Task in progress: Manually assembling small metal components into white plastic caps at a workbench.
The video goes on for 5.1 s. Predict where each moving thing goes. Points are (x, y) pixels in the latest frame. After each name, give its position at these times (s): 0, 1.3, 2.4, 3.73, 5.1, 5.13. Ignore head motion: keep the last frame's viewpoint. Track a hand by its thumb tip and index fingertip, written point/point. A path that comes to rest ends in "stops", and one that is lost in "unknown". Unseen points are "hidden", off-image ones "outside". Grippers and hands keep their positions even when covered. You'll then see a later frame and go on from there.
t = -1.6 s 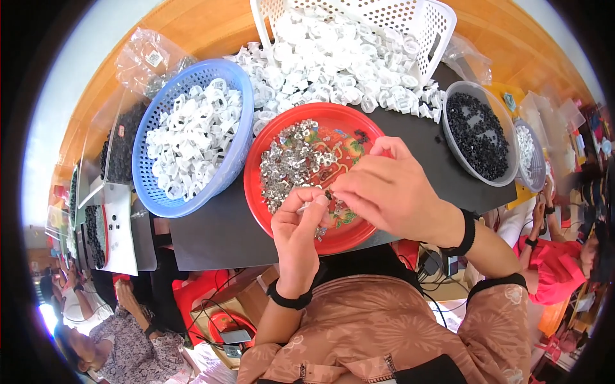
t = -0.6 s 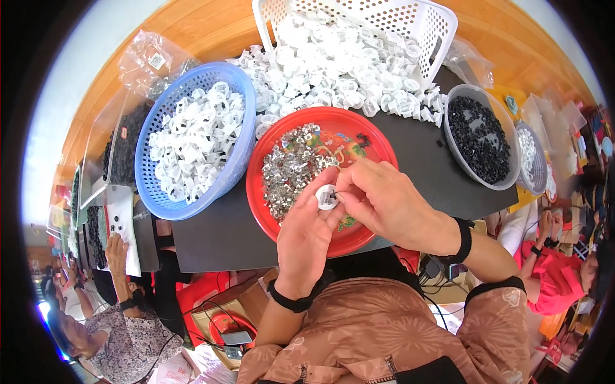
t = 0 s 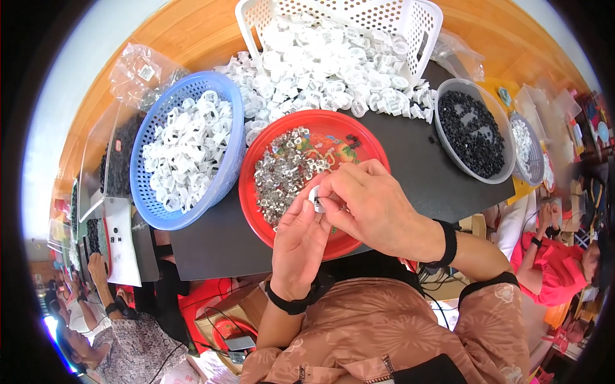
white plastic cap: hidden hidden hidden (322, 198) (302, 205) (302, 205)
left hand: (306, 200)/(322, 175) (322, 206)/(318, 178) (260, 198)/(285, 182) (320, 205)/(316, 178) (281, 200)/(296, 188) (281, 200)/(296, 188)
right hand: (327, 205)/(328, 196) (325, 212)/(333, 200) (380, 126)/(382, 116) (327, 190)/(318, 188) (375, 148)/(368, 146) (374, 147)/(366, 144)

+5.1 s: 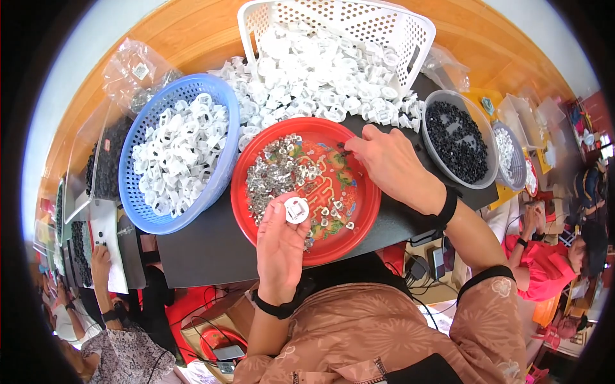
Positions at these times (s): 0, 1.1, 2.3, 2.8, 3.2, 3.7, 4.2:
white plastic cap: (295, 210) (315, 215) (297, 207) (298, 208) (310, 212) (319, 219) (315, 214)
left hand: (275, 205)/(289, 194) (303, 205)/(317, 198) (281, 201)/(291, 191) (282, 202)/(292, 192) (300, 206)/(307, 196) (311, 206)/(317, 197) (303, 199)/(313, 194)
right hand: (364, 155)/(356, 151) (345, 180)/(348, 178) (348, 167)/(348, 163) (323, 192)/(326, 181) (327, 201)/(330, 190) (331, 208)/(330, 202) (330, 202)/(325, 193)

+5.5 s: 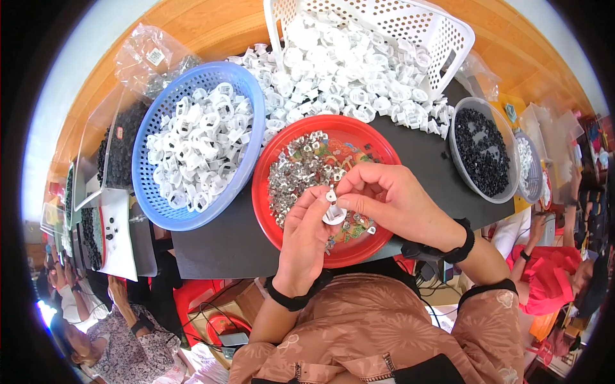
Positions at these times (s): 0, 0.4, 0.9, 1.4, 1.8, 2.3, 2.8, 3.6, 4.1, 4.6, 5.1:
white plastic cap: (334, 215) (331, 211) (306, 210) (312, 208) (331, 217) (327, 216) (333, 215) (335, 217) (335, 213) (338, 209) (340, 209)
small metal clip: hidden hidden hidden hidden (329, 198) (335, 195) (332, 197) (336, 204) (337, 210) (340, 209) (341, 209)
left hand: (321, 193)/(331, 190) (318, 196)/(328, 193) (289, 198)/(296, 195) (295, 196)/(304, 195) (319, 202)/(330, 187) (320, 202)/(324, 197) (321, 204)/(325, 183) (324, 205)/(327, 196) (319, 200)/(334, 192) (320, 198)/(340, 185) (321, 196)/(334, 180)
right hand: (344, 200)/(346, 198) (348, 200)/(353, 192) (358, 174)/(359, 167) (350, 173)/(352, 163) (338, 201)/(336, 194) (354, 202)/(347, 191) (347, 203)/(346, 195) (350, 202)/(353, 197) (353, 209)/(357, 205) (361, 218)/(355, 211) (355, 220)/(353, 199)

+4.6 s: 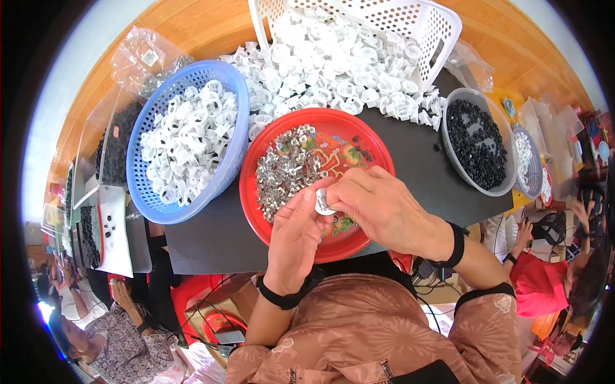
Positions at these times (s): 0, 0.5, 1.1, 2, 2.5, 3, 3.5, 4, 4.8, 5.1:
white plastic cap: (324, 202) (326, 201) (323, 195) (323, 196) (320, 194) (308, 193) (315, 193) (330, 213) (333, 241) (336, 245)
small metal clip: (325, 201) (327, 201) hidden hidden hidden hidden hidden hidden (338, 244) (342, 249)
left hand: (305, 190)/(327, 178) (306, 188)/(320, 173) (302, 190)/(311, 175) (315, 196)/(321, 176) (312, 197)/(318, 176) (303, 198)/(308, 174) (307, 199)/(312, 175) (323, 211)/(324, 195) (330, 242)/(333, 216) (326, 245)/(331, 220)
right hand: (347, 210)/(340, 203) (340, 212)/(337, 190) (334, 213)/(328, 179) (338, 209)/(334, 200) (337, 211)/(334, 202) (331, 215)/(332, 204) (331, 215)/(332, 206) (350, 219)/(347, 205) (353, 246)/(350, 235) (353, 252)/(349, 241)

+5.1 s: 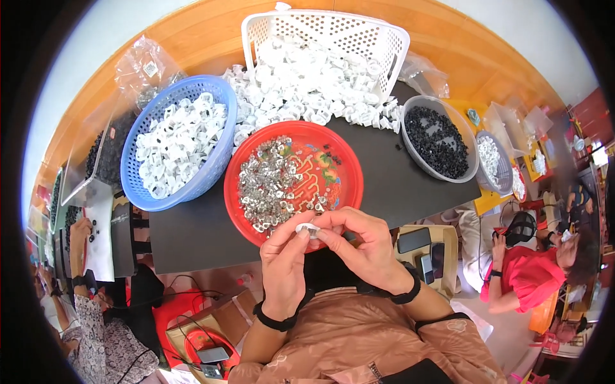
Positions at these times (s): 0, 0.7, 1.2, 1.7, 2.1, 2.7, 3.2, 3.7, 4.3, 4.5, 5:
white plastic cap: (307, 229) (294, 222) (305, 208) (314, 206) (316, 204) (322, 204) (308, 202) hidden hidden hidden hidden
small black plastic insert: hidden hidden (321, 181) (316, 195) (317, 194) (323, 191) (325, 192) hidden hidden hidden hidden
left hand: (299, 232)/(303, 210) (291, 225)/(297, 206) (304, 205)/(311, 196) (308, 197)/(316, 191) (307, 194)/(316, 190) (312, 192)/(322, 192) (317, 195)/(322, 189) (306, 195)/(311, 192) (297, 190)/(295, 182) (302, 192)/(302, 178) (294, 184)/(308, 176)
right hand: (324, 233)/(318, 221) (344, 163)/(347, 162) (331, 185)/(328, 177) (330, 200)/(322, 187) (333, 198)/(326, 183) (338, 195)/(331, 183) (336, 187)/(332, 197) (337, 200)/(343, 196) (315, 205)/(323, 192) (314, 197)/(323, 182) (301, 184)/(311, 172)

